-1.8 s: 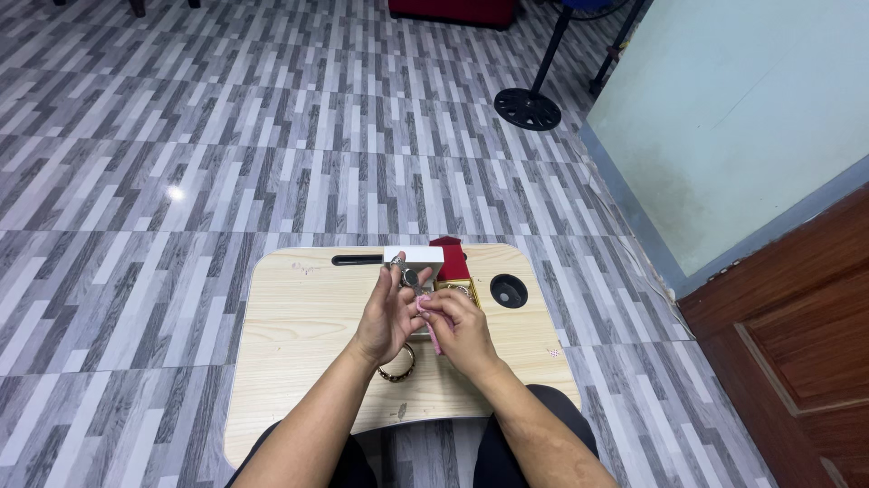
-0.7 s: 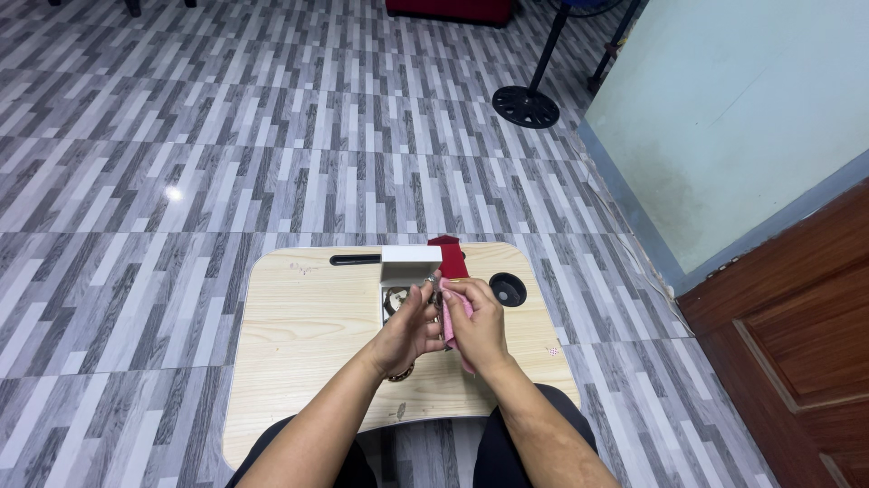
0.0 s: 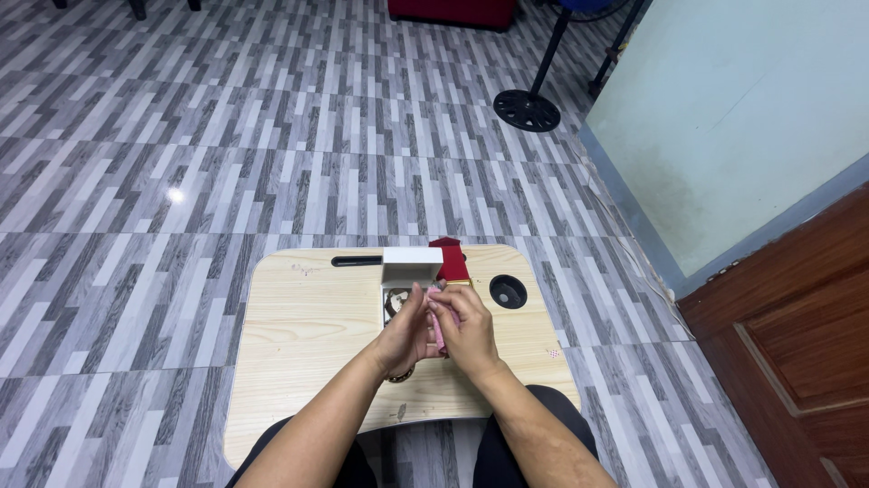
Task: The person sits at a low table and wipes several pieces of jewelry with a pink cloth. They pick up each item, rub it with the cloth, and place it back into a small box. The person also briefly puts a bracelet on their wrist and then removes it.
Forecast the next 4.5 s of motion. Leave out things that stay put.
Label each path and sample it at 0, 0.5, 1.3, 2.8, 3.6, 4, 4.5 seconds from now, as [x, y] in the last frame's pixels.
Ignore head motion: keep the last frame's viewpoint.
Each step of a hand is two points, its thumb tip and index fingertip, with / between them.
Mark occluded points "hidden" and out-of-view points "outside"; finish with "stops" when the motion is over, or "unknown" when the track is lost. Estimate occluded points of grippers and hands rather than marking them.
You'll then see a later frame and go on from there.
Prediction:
pink cloth: [437, 317] [455, 312] [434, 319] [445, 349] [464, 338] [469, 347] [451, 349]
silver watch with black dial: [435, 301] [444, 312] hidden [438, 306] [461, 370] stops
left hand: [414, 283]/[458, 296] [420, 286]/[448, 285] [412, 284]/[460, 296] [407, 287]/[434, 283] [445, 313]/[485, 336] [442, 314]/[477, 324] [426, 298]/[464, 310]
right hand: [435, 303]/[433, 294] [452, 289]/[451, 283] [432, 306]/[429, 297] [445, 349]/[440, 329] [466, 321]/[461, 306] [464, 311]/[461, 297] [447, 327]/[445, 309]

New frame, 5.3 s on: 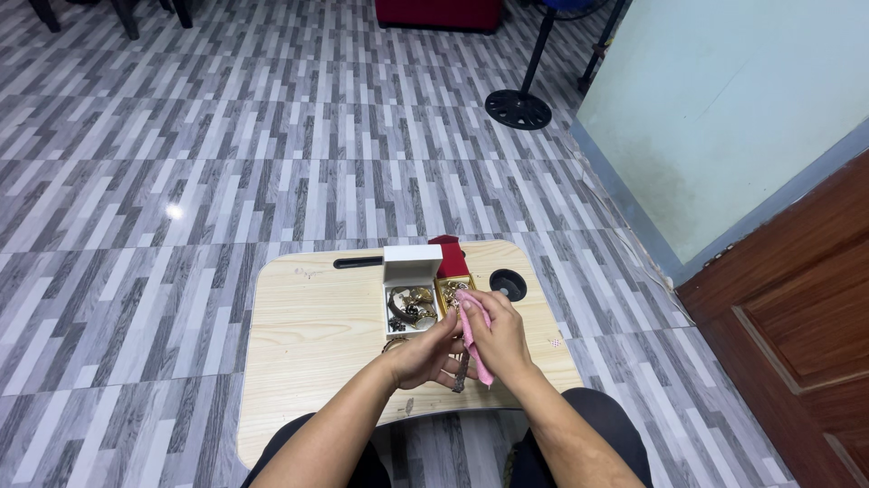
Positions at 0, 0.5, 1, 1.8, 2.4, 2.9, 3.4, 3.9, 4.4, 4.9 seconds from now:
pink cloth: [471, 336] [463, 336] [432, 337] [444, 329] [435, 337] [457, 318] [445, 338] [439, 333] [458, 335] [473, 342]
silver watch with black dial: [462, 358] [452, 326] hidden hidden hidden [449, 332] [429, 301] [436, 313] [442, 325] [448, 337]
left hand: [450, 308]/[483, 327] [434, 294]/[465, 301] [415, 279]/[452, 324] [415, 284]/[438, 285] [416, 283]/[455, 305] [434, 299]/[455, 300] [417, 284]/[451, 291] [420, 287]/[458, 301] [444, 308]/[461, 331] [435, 300]/[459, 332]
right hand: [468, 303]/[463, 290] [462, 310]/[457, 294] [430, 320]/[423, 306] [442, 306]/[437, 292] [430, 315]/[425, 304] [455, 291]/[454, 282] [442, 306]/[439, 295] [435, 308]/[434, 295] [448, 302]/[447, 301] [451, 299]/[448, 314]

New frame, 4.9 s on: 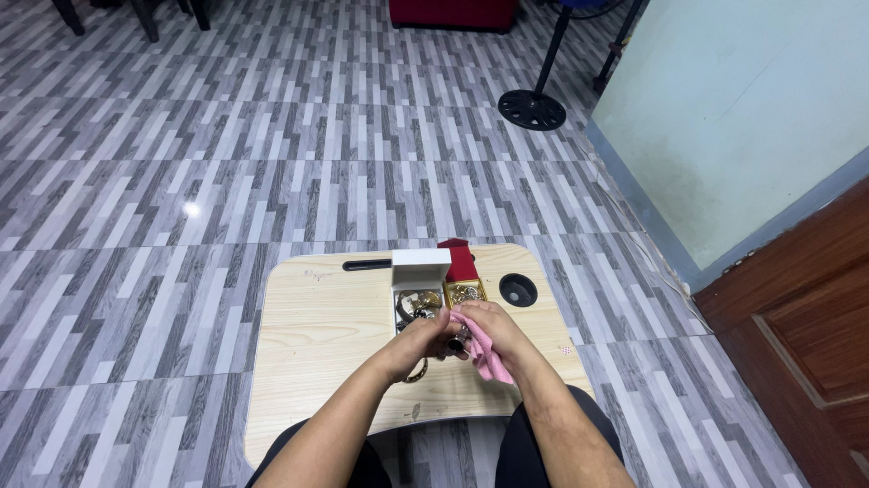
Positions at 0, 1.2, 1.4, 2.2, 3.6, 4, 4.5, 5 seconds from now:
pink cloth: [482, 348] [463, 357] [468, 340] [441, 337] [450, 349] [455, 343] [455, 338] [452, 333]
silver watch with black dial: [456, 343] [420, 301] [416, 294] [434, 301] [430, 310] [448, 296] [436, 296] [433, 289]
left hand: [443, 306]/[468, 338] [414, 286]/[420, 272] [402, 278]/[413, 270] [404, 280]/[438, 284] [396, 278]/[425, 278] [443, 304]/[462, 317] [430, 302]/[443, 303] [436, 297]/[441, 303]
right hand: [460, 305]/[457, 320] [447, 315]/[439, 325] [464, 296]/[454, 304] [436, 325]/[432, 315] [435, 330]/[437, 310] [452, 310]/[456, 310] [454, 310]/[450, 297] [455, 305]/[451, 293]

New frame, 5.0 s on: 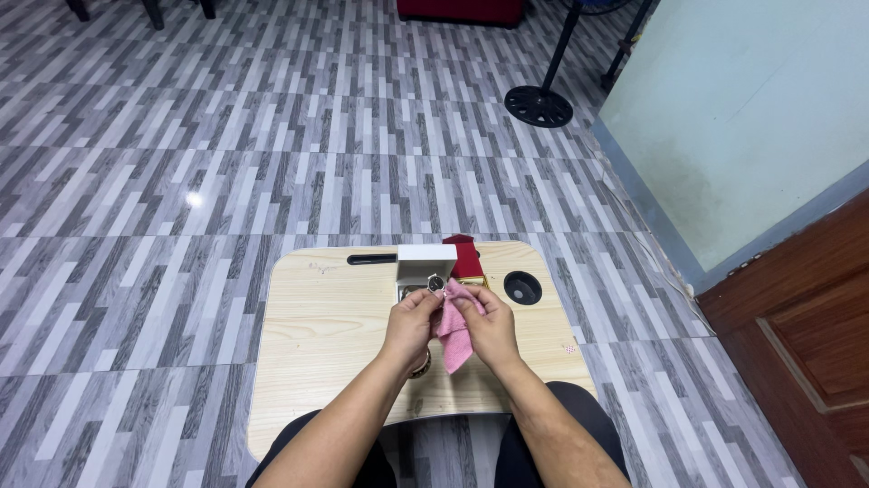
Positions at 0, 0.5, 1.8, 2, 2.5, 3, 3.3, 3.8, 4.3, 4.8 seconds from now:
pink cloth: [455, 328] [473, 311] [463, 336] [466, 340] [470, 327] [492, 317] [491, 320] [490, 322] [484, 330] [484, 329]
silver watch with black dial: [436, 283] [455, 295] [448, 303] [445, 307] [451, 316] [421, 307] stops
left hand: [439, 291]/[444, 298] [452, 302]/[460, 295] [437, 297]/[443, 312] [442, 313]/[438, 297] [453, 325]/[448, 325] [424, 292]/[420, 293] [420, 288]/[417, 291] [401, 286]/[400, 292] [409, 291]/[405, 290] [412, 293]/[409, 286]
right hand: [458, 300]/[454, 288] [482, 290]/[468, 292] [456, 305]/[449, 301] [455, 305]/[449, 305] [470, 292]/[464, 293] [485, 291]/[482, 287] [480, 297]/[481, 292] [479, 298]/[480, 290] [473, 305]/[472, 295] [472, 305]/[471, 296]

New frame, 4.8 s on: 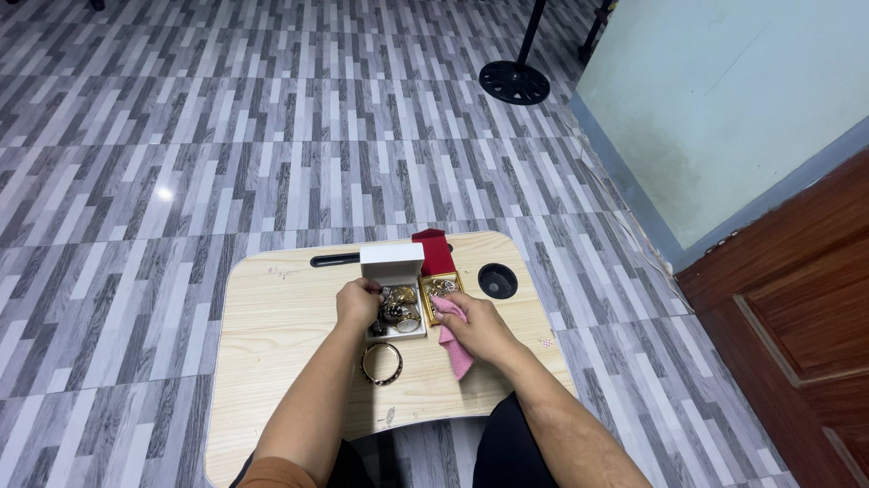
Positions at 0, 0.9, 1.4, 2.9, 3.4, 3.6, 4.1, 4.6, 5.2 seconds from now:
pink cloth: [454, 339] [454, 336] [455, 339] [448, 348] [444, 346] [450, 342] [462, 319] [456, 330] [445, 330]
gold and black patterned bangle: [382, 363] [382, 363] [377, 357] [428, 317] [425, 310] [426, 311] [411, 298] [437, 322] [428, 304]
left hand: [381, 297]/[377, 289] [370, 346]/[368, 337] [369, 347]/[367, 344] [428, 303]/[439, 288] [418, 291]/[426, 281] [421, 293]/[430, 279] [410, 286]/[423, 272] [419, 308]/[433, 294] [426, 300]/[434, 301]
right hand: [439, 314]/[439, 303] [455, 309]/[447, 293] [449, 313]/[450, 297] [439, 305]/[432, 315] [429, 317]/[424, 316] [442, 302]/[432, 313] [467, 277]/[462, 276] [441, 298]/[438, 290] [435, 308]/[430, 294]

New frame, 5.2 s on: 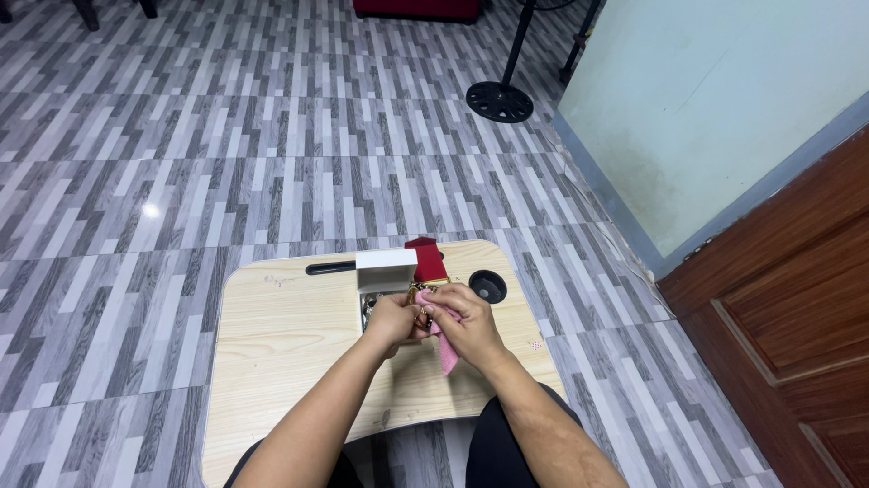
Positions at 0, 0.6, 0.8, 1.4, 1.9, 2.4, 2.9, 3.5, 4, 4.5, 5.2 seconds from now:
pink cloth: [440, 329] [444, 334] [446, 337] [457, 335] [440, 328] [460, 318] [445, 317] [468, 315] [469, 312] [454, 323] [469, 314]
gold and black patterned bangle: [422, 306] [421, 303] [424, 302] [433, 322] [415, 295] [433, 300] [432, 307] [455, 298] [455, 292] [442, 304] [462, 292]
left hand: [420, 304]/[428, 306] [415, 301]/[423, 291] [412, 294]/[416, 281] [423, 305]/[433, 294] [414, 298]/[419, 298] [434, 311]/[431, 302] [438, 300]/[444, 294] [453, 317]/[460, 303] [447, 311]/[453, 301] [445, 310]/[447, 299] [457, 320]/[462, 307]
right hand: [430, 309]/[424, 295] [430, 308]/[426, 298] [431, 306]/[429, 299] [441, 295]/[435, 290] [426, 309]/[432, 291] [451, 297]/[447, 283] [441, 295]/[436, 285] [475, 275]/[461, 278] [478, 271]/[461, 276] [446, 296]/[443, 287] [480, 270]/[460, 279]

